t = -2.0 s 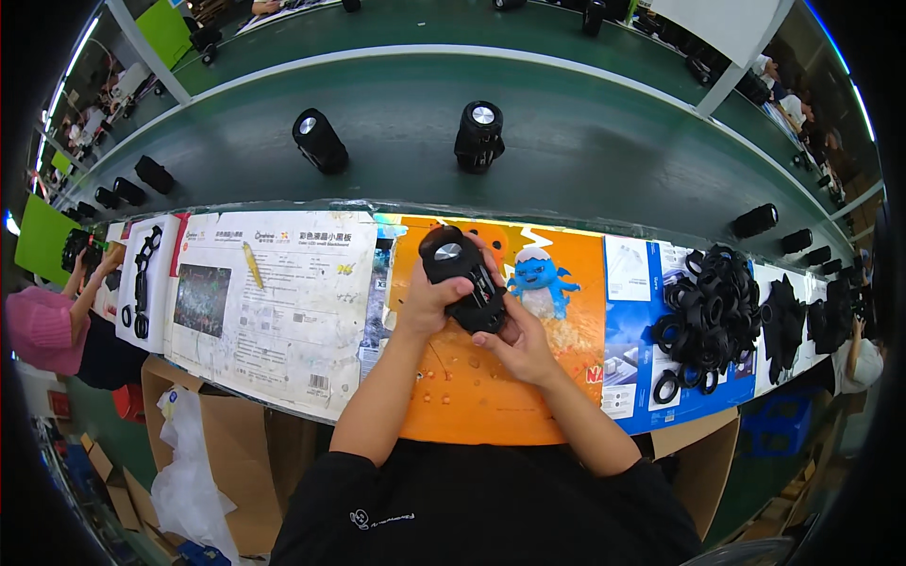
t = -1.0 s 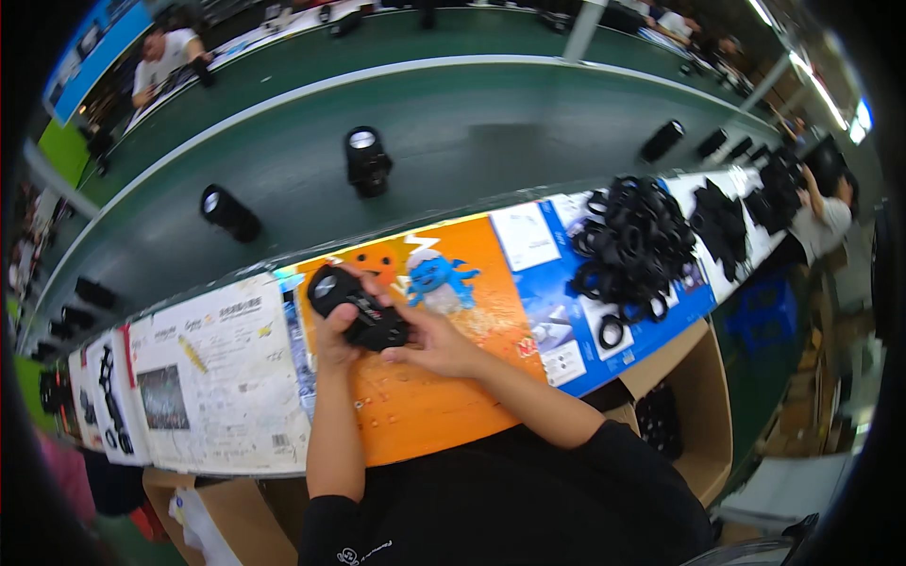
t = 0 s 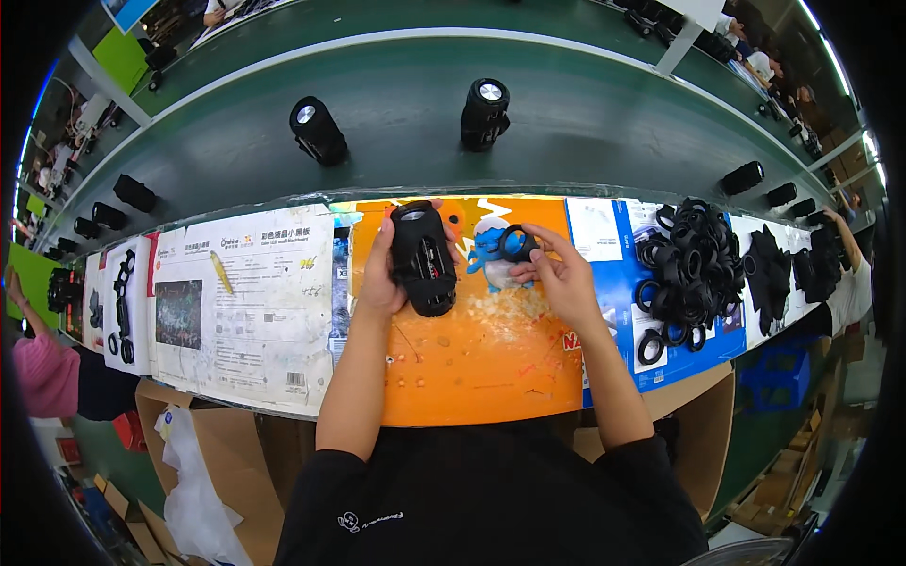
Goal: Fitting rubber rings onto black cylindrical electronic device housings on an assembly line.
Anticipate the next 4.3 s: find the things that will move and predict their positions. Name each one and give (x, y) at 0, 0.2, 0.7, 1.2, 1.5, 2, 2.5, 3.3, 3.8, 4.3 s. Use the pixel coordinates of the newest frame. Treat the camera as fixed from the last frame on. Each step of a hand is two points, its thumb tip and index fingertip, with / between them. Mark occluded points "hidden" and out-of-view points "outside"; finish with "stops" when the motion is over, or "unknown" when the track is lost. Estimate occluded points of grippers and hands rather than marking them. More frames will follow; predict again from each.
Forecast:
black cylindrical speaker housing: (423, 258) (419, 257) (427, 272) (428, 278) (429, 280) (435, 281) (452, 277) (431, 330) (489, 193) (509, 115)
black rubber ring: (517, 243) (525, 259) (490, 225) (455, 245) (455, 248) (462, 252) hidden hidden hidden hidden
left hand: (382, 215)/(438, 201) (390, 219)/(439, 205) (462, 278)/(461, 229) (476, 294)/(469, 232) (479, 296)/(473, 235) (485, 298)/(480, 234) (490, 313)/(481, 255) (392, 249)/(456, 233) (379, 257)/(359, 225) (251, 509)/outside
right hand: (531, 249)/(523, 226) (529, 281)/(529, 264) (509, 229)/(503, 226) (480, 267)/(477, 252) (481, 264)/(475, 247) (503, 265)/(453, 262) (426, 239)/(447, 255) (483, 229)/(449, 247) (504, 201)/(506, 194) (517, 130)/(525, 85)

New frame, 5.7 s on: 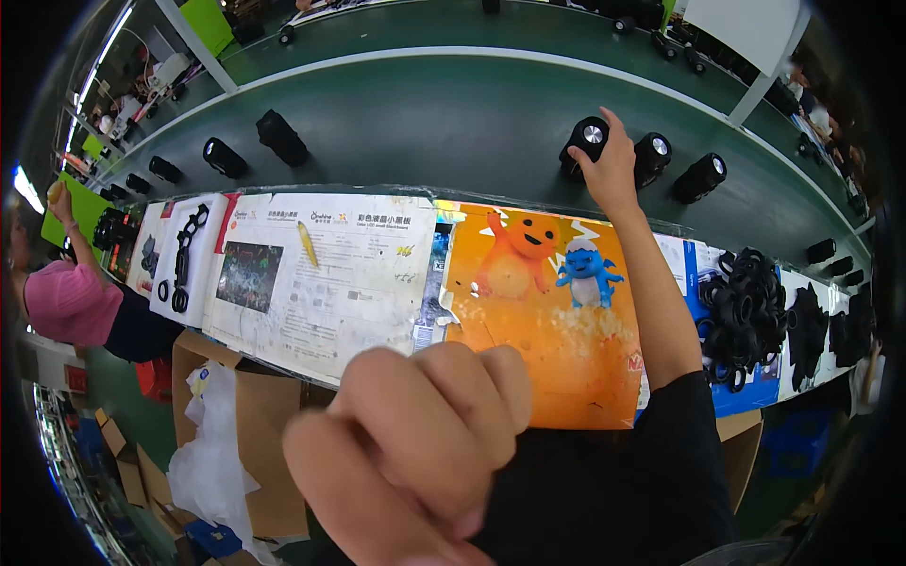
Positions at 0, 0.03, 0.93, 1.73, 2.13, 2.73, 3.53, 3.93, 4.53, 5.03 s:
black cylindrical speaker housing: (583, 149) (580, 149) (569, 232) (559, 234) (557, 236) (556, 235) (555, 235) (559, 230) (532, 269) (508, 247)
left hand: outside/(386, 562) outside (491, 242)/(474, 217) (265, 393)/(245, 388) (396, 451)/(370, 456) (393, 391)/(381, 379) (410, 305)/(393, 280) (450, 215)/(466, 211) (531, 261)/(530, 212) (504, 237)/(488, 198)
right hand: (570, 144)/(598, 109) (571, 145)/(600, 109) (541, 253)/(566, 199) (540, 257)/(562, 226) (538, 256)/(558, 227) (534, 255)/(554, 223) (535, 255)/(555, 224) (537, 261)/(558, 224) (530, 306)/(521, 270) (508, 305)/(531, 239)

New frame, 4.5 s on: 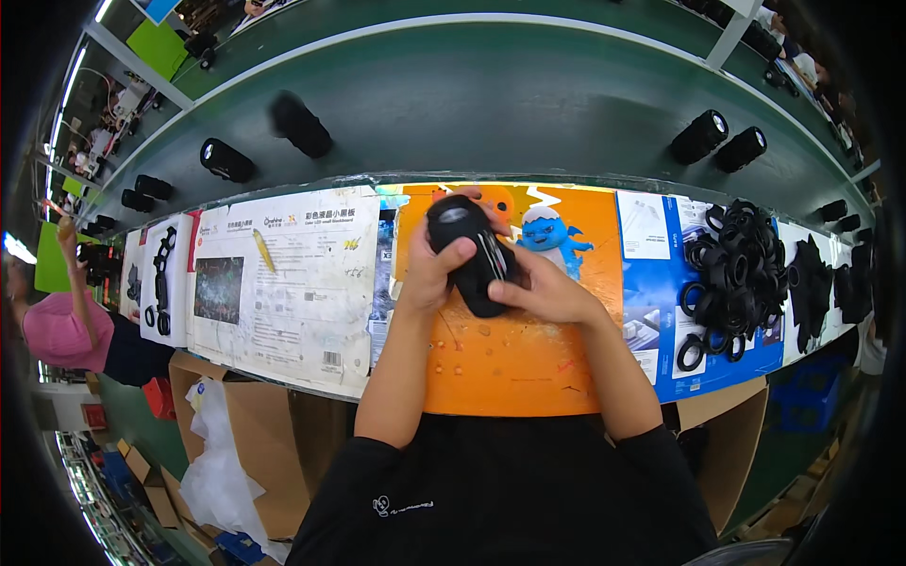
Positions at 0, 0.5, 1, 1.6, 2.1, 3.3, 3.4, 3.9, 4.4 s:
black cylindrical speaker housing: (471, 256) (441, 235) (432, 241) (448, 241) (470, 242) (453, 240) (457, 242) (481, 248) (482, 249)
black rubber ring: hidden hidden hidden hidden hidden (561, 233) (566, 232) (493, 196) (484, 214)
left hand: (473, 246)/(477, 188) (443, 221)/(428, 179) (446, 246)/(437, 192) (450, 235)/(444, 193) (464, 239)/(449, 195) (437, 217)/(470, 188) (447, 223)/(470, 191) (508, 256)/(496, 203) (514, 255)/(500, 199)
right hand: (487, 291)/(480, 250) (466, 290)/(484, 217) (469, 290)/(480, 226) (469, 285)/(486, 219) (694, 243)/(680, 220) (579, 244)/(570, 225) (577, 248)/(571, 232) (511, 195)/(502, 193) (507, 227)/(482, 211)

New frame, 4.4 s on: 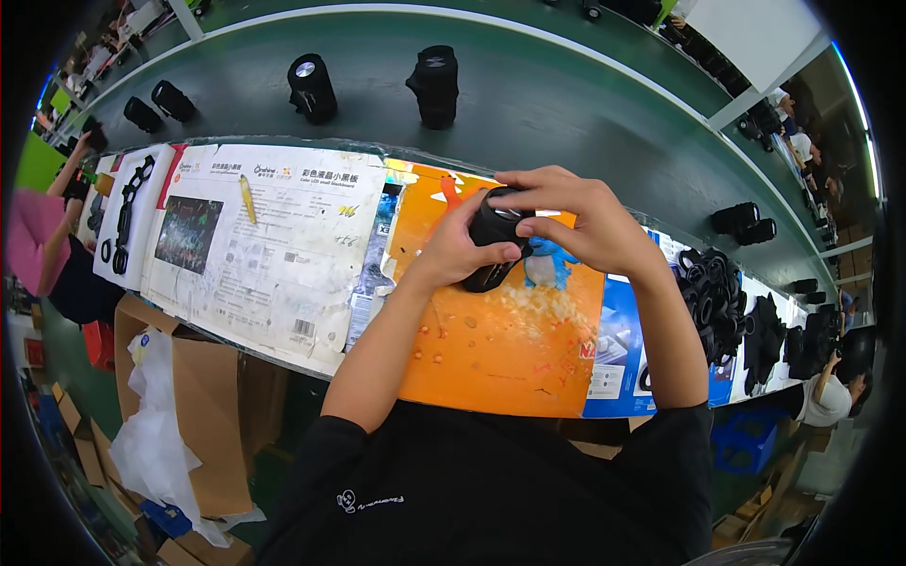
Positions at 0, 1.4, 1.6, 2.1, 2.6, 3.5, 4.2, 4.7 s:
black cylindrical speaker housing: (493, 241) (535, 234) (540, 252) (532, 276) (562, 168) (682, 161) stops
black cylindrical speaker housing: (435, 86) (435, 86) (435, 86) (435, 86) (435, 86) (557, 176) (493, 220) (496, 226)
left hand: (520, 252)/(508, 199) (545, 280)/(531, 221) (541, 283)/(529, 227) (543, 276)/(536, 218) (493, 147)/(495, 135) (537, 164)/(515, 148) (479, 203)/(503, 177) (499, 224)/(510, 190)
right hand: (526, 224)/(506, 203) (500, 202)/(501, 213) (501, 199)/(502, 211) (525, 172)/(502, 194) (575, 175)/(581, 167) (543, 236)/(598, 185) (478, 273)/(520, 219) (481, 275)/(521, 223)

